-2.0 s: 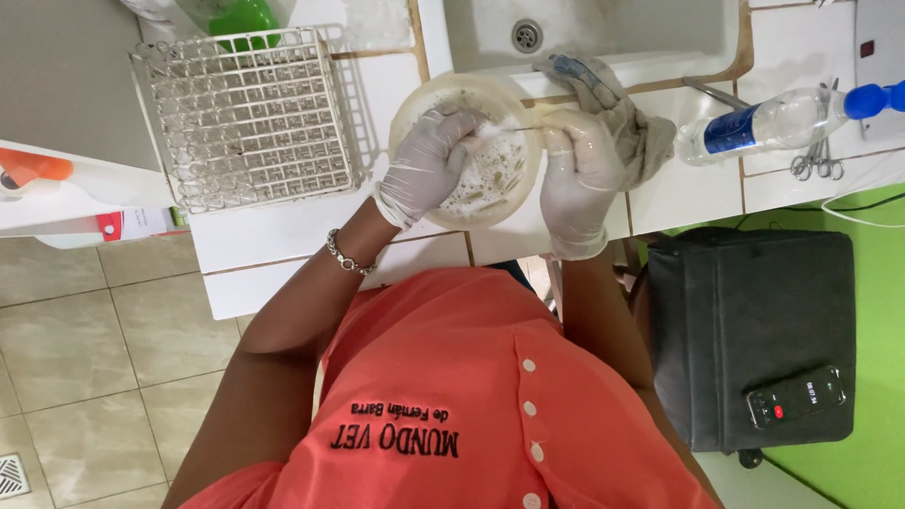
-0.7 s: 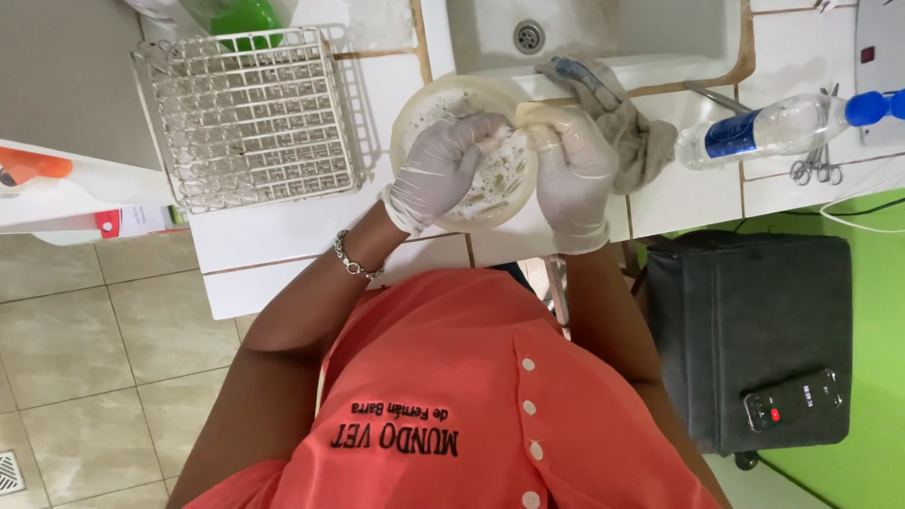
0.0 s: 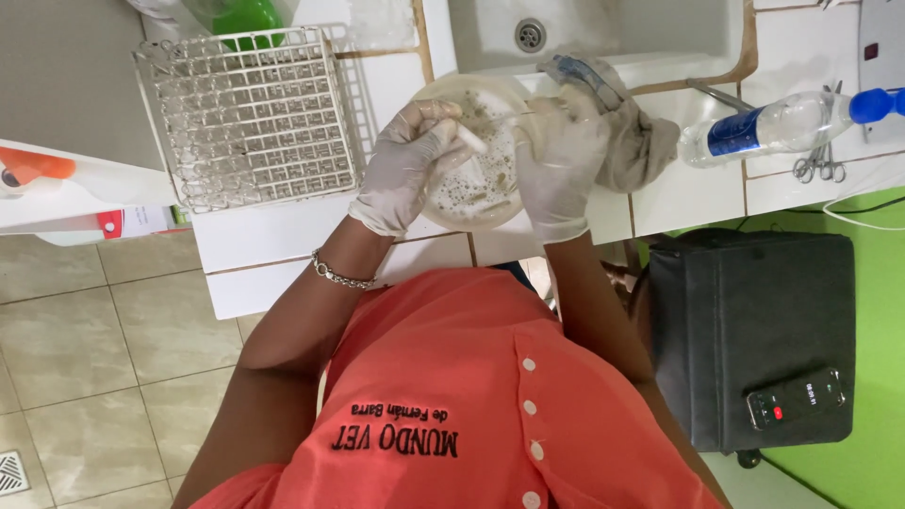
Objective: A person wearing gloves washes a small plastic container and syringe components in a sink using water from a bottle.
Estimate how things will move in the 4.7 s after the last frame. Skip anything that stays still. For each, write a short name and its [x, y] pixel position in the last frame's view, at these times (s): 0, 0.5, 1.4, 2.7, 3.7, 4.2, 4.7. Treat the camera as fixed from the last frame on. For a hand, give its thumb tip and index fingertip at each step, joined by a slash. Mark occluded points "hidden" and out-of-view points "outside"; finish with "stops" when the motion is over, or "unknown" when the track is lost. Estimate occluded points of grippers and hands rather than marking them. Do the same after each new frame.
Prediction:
thin wire bottle brush: [509, 117] [520, 120] hidden [515, 116] [516, 124] [516, 128] [527, 132]
small clear test tube: [468, 137] [476, 106] [503, 122] [521, 49] hidden hidden hidden
left hand: [458, 120]/[460, 109] [455, 115]/[456, 102] [472, 134]/[476, 124] [485, 167]/[474, 135] [452, 181]/[466, 172] [438, 151]/[442, 151] [437, 129]/[446, 128]
right hand: [507, 124]/[525, 102] [461, 167]/[470, 163] [567, 92]/[542, 92] [483, 65]/[484, 51] outside [537, 111]/[559, 85] [524, 137]/[531, 121]

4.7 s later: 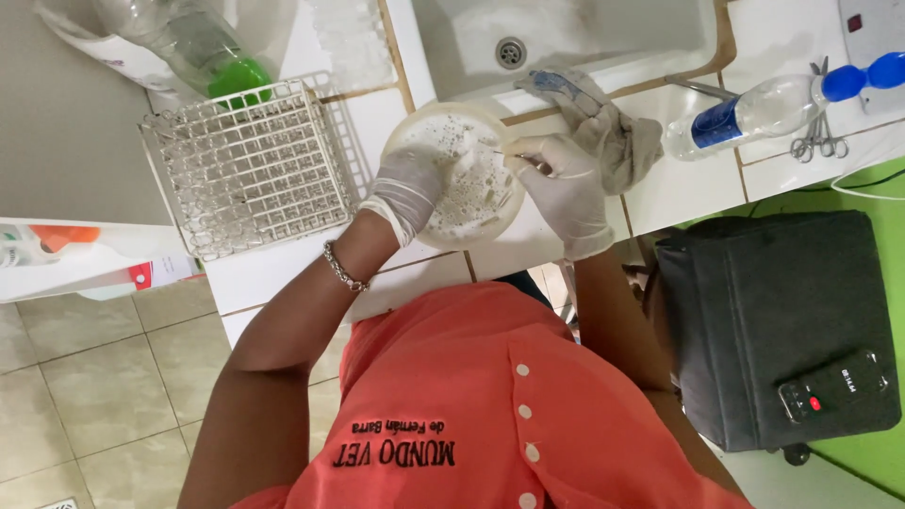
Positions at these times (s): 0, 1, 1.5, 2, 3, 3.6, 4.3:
thin wire bottle brush: [502, 154] [493, 184] [516, 164] [488, 173] [460, 175] [461, 175] hidden
small clear test tube: hidden [466, 187] [460, 171] [454, 180] [448, 180] [448, 183] [439, 148]
left hand: [422, 159]/[432, 157] [462, 187]/[464, 171] [458, 188]/[455, 167] [458, 188]/[461, 164] [463, 184]/[460, 176] [465, 188]/[459, 174] [417, 159]/[406, 154]
right hand: [500, 159]/[505, 143] [501, 181]/[501, 175] [555, 149]/[548, 152] [511, 154]/[502, 158] [457, 172]/[462, 168] [460, 169]/[460, 167] [506, 157]/[508, 138]

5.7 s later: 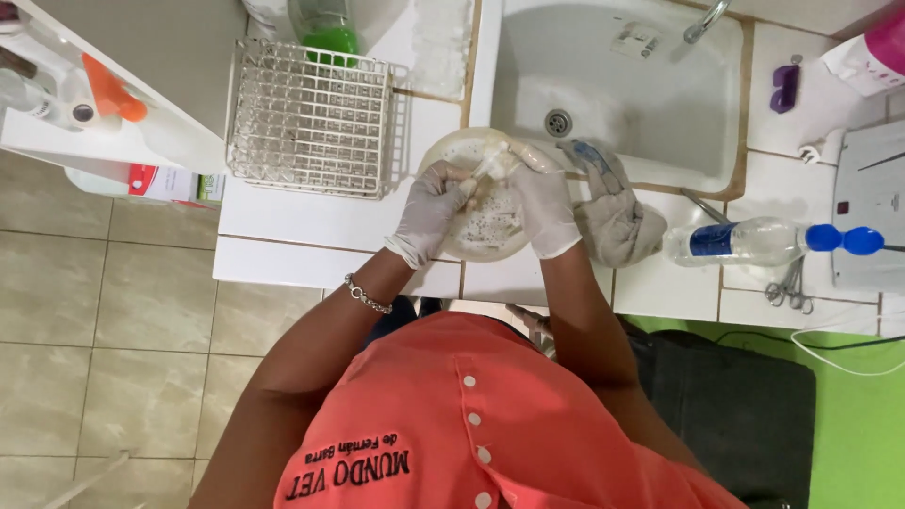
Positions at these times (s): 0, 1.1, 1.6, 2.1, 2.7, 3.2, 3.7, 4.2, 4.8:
thin wire bottle brush: hidden [525, 201] [525, 201] [532, 202] [539, 203] [530, 201] [550, 196] [545, 188] [554, 193]
small clear test tube: [488, 164] [507, 121] hidden hidden hidden hidden hidden hidden hidden
left hand: [476, 182]/[474, 178] [496, 201]/[491, 192] [462, 213]/[467, 207] [473, 204]/[471, 205] [463, 205]/[464, 210] [465, 184]/[460, 186] [497, 201]/[500, 188] [491, 196]/[498, 183] [499, 199]/[501, 174]
right hand: [502, 154]/[502, 137] [519, 124]/[514, 113] [451, 57]/[442, 48] [518, 151]/[525, 145] [563, 211]/[570, 200] [547, 206]/[550, 197] [587, 188]/[584, 193] [598, 186]/[591, 194] [602, 187]/[602, 193]

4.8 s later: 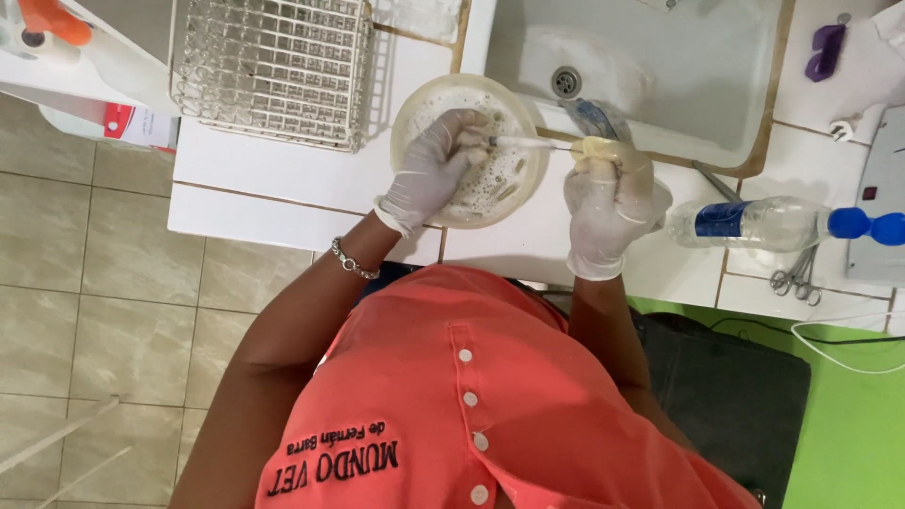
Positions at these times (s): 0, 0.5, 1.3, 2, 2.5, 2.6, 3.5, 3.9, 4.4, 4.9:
thin wire bottle brush: [544, 146] [543, 148] [492, 153] [500, 149] [477, 155] [503, 147] hidden hidden hidden hidden
small clear test tube: [477, 140] [479, 165] [471, 162] [472, 160] [465, 161] [470, 159] [451, 140] [455, 103] [481, 127] [469, 117]
left hand: [486, 153]/[489, 123] [483, 175]/[495, 135] [469, 165]/[480, 127] [471, 165]/[478, 128] [476, 166]/[479, 130] [477, 167]/[482, 135] [436, 122]/[427, 109] [433, 127]/[428, 99] [473, 146]/[477, 128] [466, 135]/[474, 128]
right hand: [600, 141]/[600, 147] [592, 133]/[582, 145] [519, 138]/[515, 139] [527, 133]/[526, 131] [493, 148]/[491, 148] [532, 132]/[529, 135] [464, 151]/[473, 133] [508, 101]/[517, 97] [498, 99]/[487, 91] [474, 122]/[475, 102]

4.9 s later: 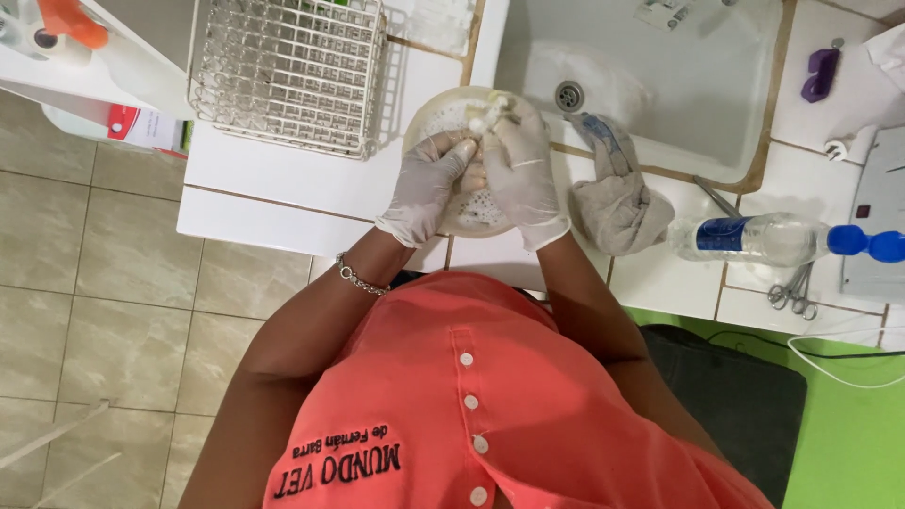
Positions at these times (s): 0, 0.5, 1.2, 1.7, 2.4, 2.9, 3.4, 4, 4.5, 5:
thin wire bottle brush: hidden hidden [525, 166] [525, 166] [531, 178] [546, 162] [548, 158] [540, 151] [518, 150] [520, 161]
small clear test tube: hidden hidden hidden hidden [460, 143] [465, 141] [467, 142] [464, 139] [467, 142] [497, 163]
left hand: [474, 145]/[482, 138] [490, 182]/[480, 154] [450, 200]/[478, 160] [466, 194]/[480, 169] [450, 130]/[456, 119] [441, 129]/[445, 123] [446, 127]/[446, 124] [448, 124]/[448, 123] [466, 138]/[469, 135] [491, 164]/[495, 153]
right hand: [483, 133]/[485, 113] [499, 149]/[502, 137] [450, 9]/[441, 19] [498, 35]/[503, 40] [571, 173]/[571, 169] [611, 170]/[607, 171] [611, 177]/[609, 171] [591, 159]/[589, 167] [552, 156]/[553, 159] [537, 161]/[538, 159]

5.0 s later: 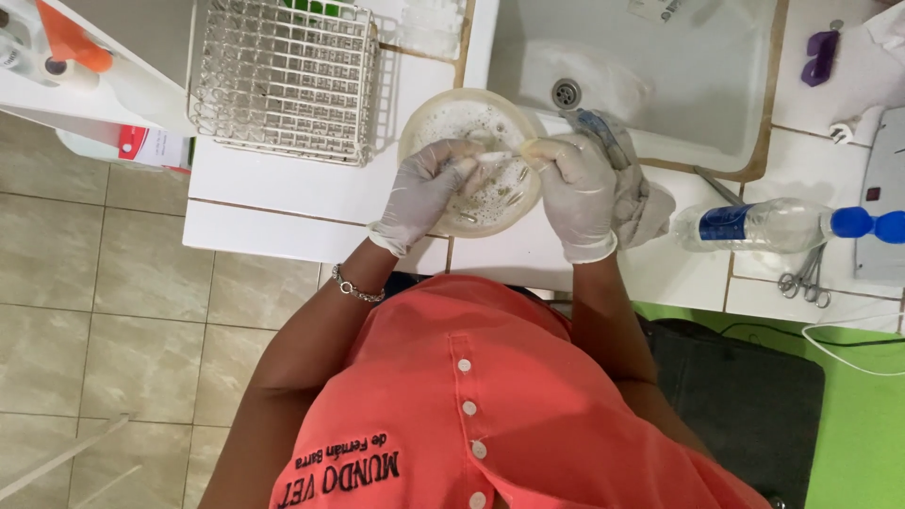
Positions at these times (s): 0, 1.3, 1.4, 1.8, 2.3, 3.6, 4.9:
small clear test tube: [485, 158] [444, 131] [461, 137] [475, 138] [482, 144] [474, 140] [475, 152]
left hand: [479, 160]/[483, 149] [440, 138]/[443, 117] [452, 150]/[461, 128] [457, 154]/[467, 134] [465, 153]/[467, 165] [472, 148]/[486, 143] [459, 165]/[473, 180]
right hand: [526, 155]/[527, 152] [483, 111]/[482, 86] [486, 138]/[469, 93] [510, 96]/[500, 77] [502, 93]/[483, 92] [500, 119]/[492, 116] [505, 121]/[505, 121]

